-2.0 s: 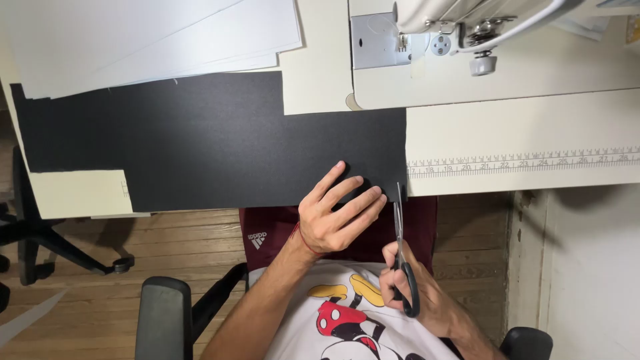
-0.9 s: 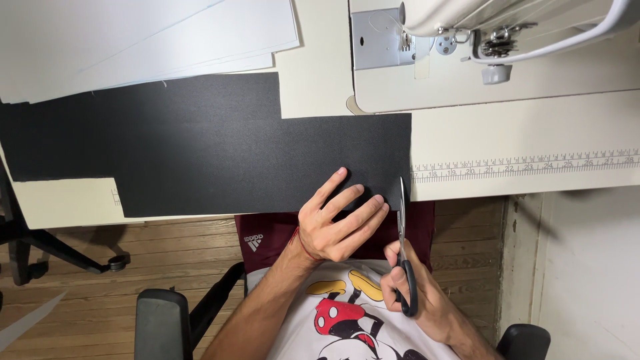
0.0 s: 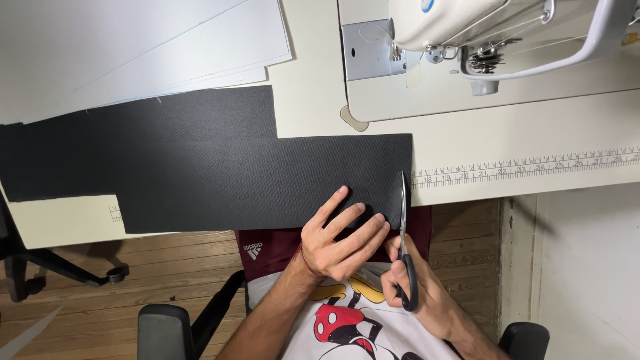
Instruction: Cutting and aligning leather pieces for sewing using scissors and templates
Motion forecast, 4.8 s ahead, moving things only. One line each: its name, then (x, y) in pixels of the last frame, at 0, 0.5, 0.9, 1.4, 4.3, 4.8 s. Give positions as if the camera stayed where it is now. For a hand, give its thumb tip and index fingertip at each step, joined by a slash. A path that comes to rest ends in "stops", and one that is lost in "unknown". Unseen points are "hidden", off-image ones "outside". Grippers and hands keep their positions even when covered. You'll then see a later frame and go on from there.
black-handled scissors: (404, 246) (406, 237) (407, 225) (408, 210) (519, 105) (519, 105)
left hand: (375, 239)/(385, 225) (386, 242)/(391, 232) (384, 251)/(392, 237) (388, 250)/(393, 238) outside unknown
right hand: (393, 263)/(390, 269) (397, 251)/(375, 237) (394, 241)/(376, 226) (396, 228)/(390, 232) unknown

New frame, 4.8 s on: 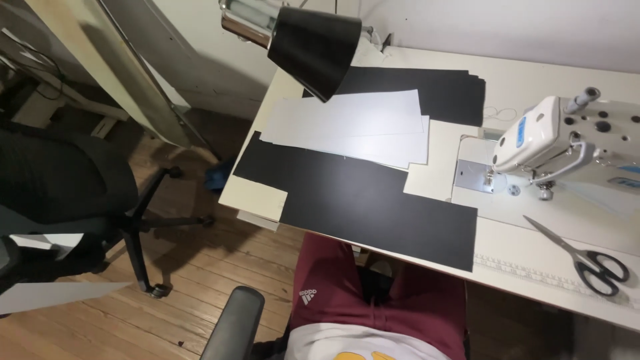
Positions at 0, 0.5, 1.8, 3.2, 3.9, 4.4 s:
black leather panel: (378, 218) (378, 218) (324, 184) (327, 188) (329, 180) (330, 168)
stack of long black leather strips: (425, 88) (425, 88) (425, 88) (425, 88) (425, 88) (415, 75)

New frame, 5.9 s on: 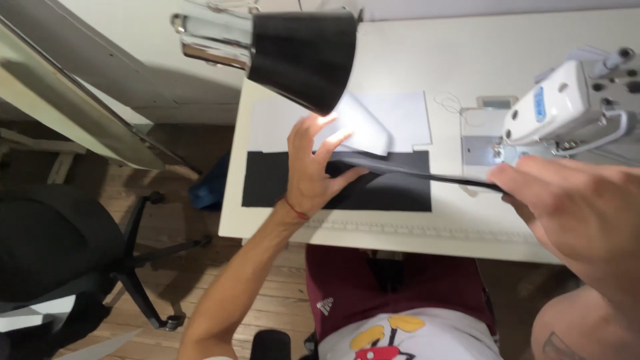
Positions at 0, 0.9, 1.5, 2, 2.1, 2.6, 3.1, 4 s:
stack of long black leather strips: (425, 175) (429, 211) (440, 205) (427, 230) (418, 239) (372, 213) (377, 183) (398, 194)
left hand: (369, 167)/(349, 133) (319, 221)/(302, 188) (339, 206)/(331, 183) (323, 216)/(308, 209) (313, 228)/(292, 208) (279, 194)/(273, 191) (283, 164)/(278, 155) (292, 222)/(288, 197)
right hand: (516, 180)/(514, 192) (520, 234)/(535, 213) (512, 215)/(523, 194) (511, 223)/(521, 198) (501, 231)/(508, 205) (453, 205)/(465, 189) (455, 172)/(468, 156) (480, 230)/(499, 189)

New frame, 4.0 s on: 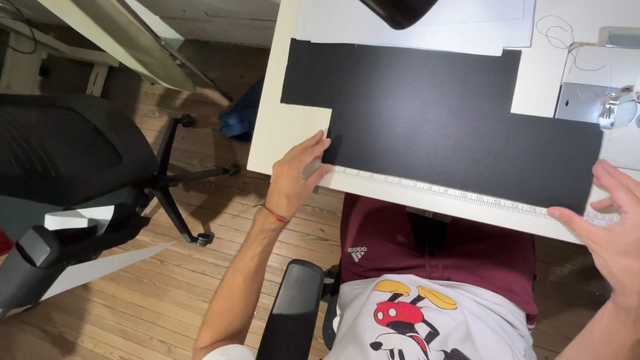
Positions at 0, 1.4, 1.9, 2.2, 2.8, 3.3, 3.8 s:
stack of long black leather strips: (462, 153) (459, 150) (461, 151) (461, 149) (462, 148) (455, 145) (455, 141)
left hand: (329, 168)/(328, 140) (335, 163)/(341, 147) (335, 161)/(342, 147) (337, 164)/(335, 136) (337, 165)/(340, 142) (344, 163)/(347, 144) (527, 209)/(540, 182)
right hand: (554, 209)/(600, 162) (555, 205)/(572, 179) (558, 205)/(574, 179) (561, 204)/(581, 173) (564, 204)/(582, 173) outside outside

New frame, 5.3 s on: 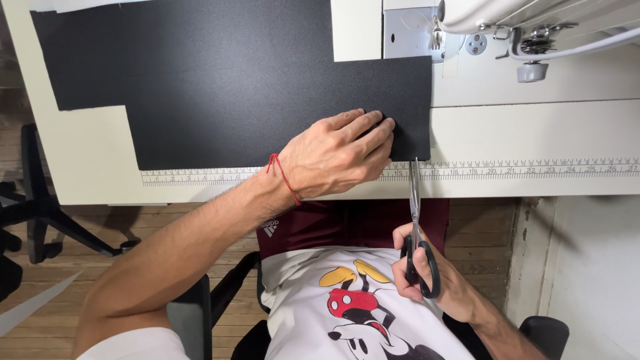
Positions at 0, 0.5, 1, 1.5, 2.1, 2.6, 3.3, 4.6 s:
black-handled scissors: (417, 232) (414, 218) (414, 210) (415, 211) (417, 211) (419, 226) (421, 224) (414, 207)
right hand: (416, 252)/(401, 258) (409, 235)/(399, 242) (408, 230)/(400, 237) (403, 232)/(399, 237) (412, 228)/(401, 238) (420, 249)/(409, 257) (422, 249)/(409, 257) (404, 227)/(394, 231)

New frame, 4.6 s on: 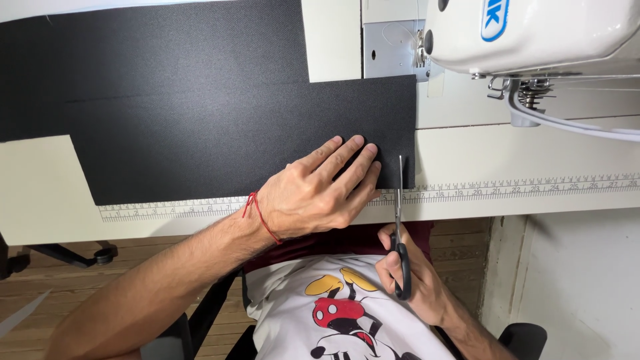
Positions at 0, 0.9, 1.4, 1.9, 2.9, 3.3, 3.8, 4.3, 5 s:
black-handled scissors: (399, 234) (403, 236) (401, 228) (401, 223) (403, 211) (403, 207) (407, 201) stops
stack of long black leather strips: (250, 141) (246, 142) (244, 141) (240, 138) (234, 139) stops
left hand: (370, 186)/(375, 168) (375, 194)/(382, 173) (378, 190)/(382, 174) (375, 194)/(378, 177) (370, 190)/(375, 175) (371, 194)/(373, 175) (368, 193)/(373, 177) (370, 185)/(372, 171) (363, 179)/(363, 179)
right hand: (389, 255)/(379, 253) (396, 255)/(375, 254) (388, 246)/(369, 241) (385, 243)/(369, 241) (388, 229)/(367, 215) (385, 227)/(369, 217) (392, 220)/(375, 224) (393, 219)/(375, 191) (395, 217)/(377, 193)

